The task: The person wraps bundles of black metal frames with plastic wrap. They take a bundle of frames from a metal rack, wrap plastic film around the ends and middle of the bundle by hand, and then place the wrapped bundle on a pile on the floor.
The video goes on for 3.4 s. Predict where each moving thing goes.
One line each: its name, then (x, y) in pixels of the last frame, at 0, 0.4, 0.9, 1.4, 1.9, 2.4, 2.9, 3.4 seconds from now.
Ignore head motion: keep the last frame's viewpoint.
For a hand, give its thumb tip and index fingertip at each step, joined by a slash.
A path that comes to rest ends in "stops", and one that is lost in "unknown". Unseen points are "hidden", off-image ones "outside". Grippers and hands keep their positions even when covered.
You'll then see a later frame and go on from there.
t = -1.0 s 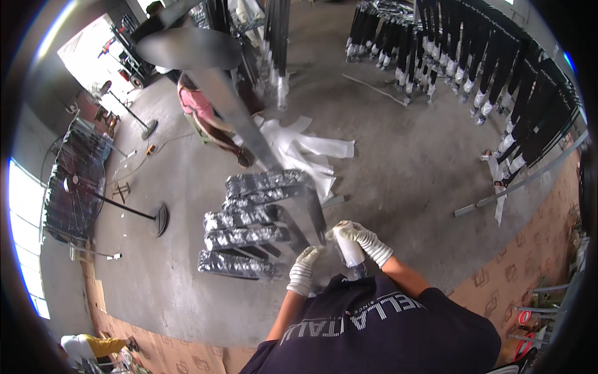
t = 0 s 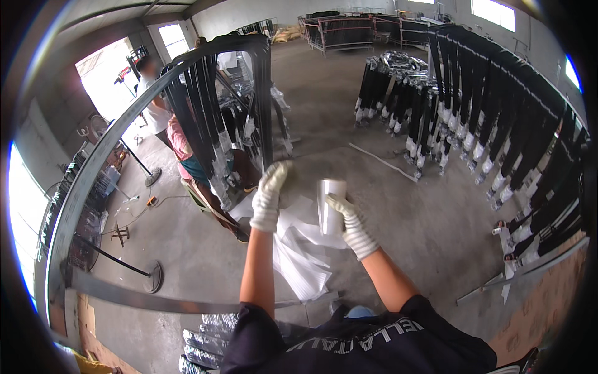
roll of clear plastic film: (332, 207) (274, 83) (272, 50) (229, 42) (174, 64) (114, 136) (196, 196) (257, 297)
bundle of black metal frames: (260, 101) (260, 101) (245, 95) (200, 128) (168, 194) (146, 281) (173, 308) (167, 278)
left hand: (279, 169)/(287, 165) (238, 62)/(242, 67) (212, 42)/(222, 37) (158, 72)/(174, 64) (78, 133)/(99, 122) unknown
right hand: (329, 200)/(326, 191) (267, 76)/(266, 69) (278, 35)/(259, 43) (236, 23)/(213, 35) (180, 43)/(161, 47) (104, 84)/(99, 98) (203, 136)/(137, 178) (271, 288)/(225, 273)

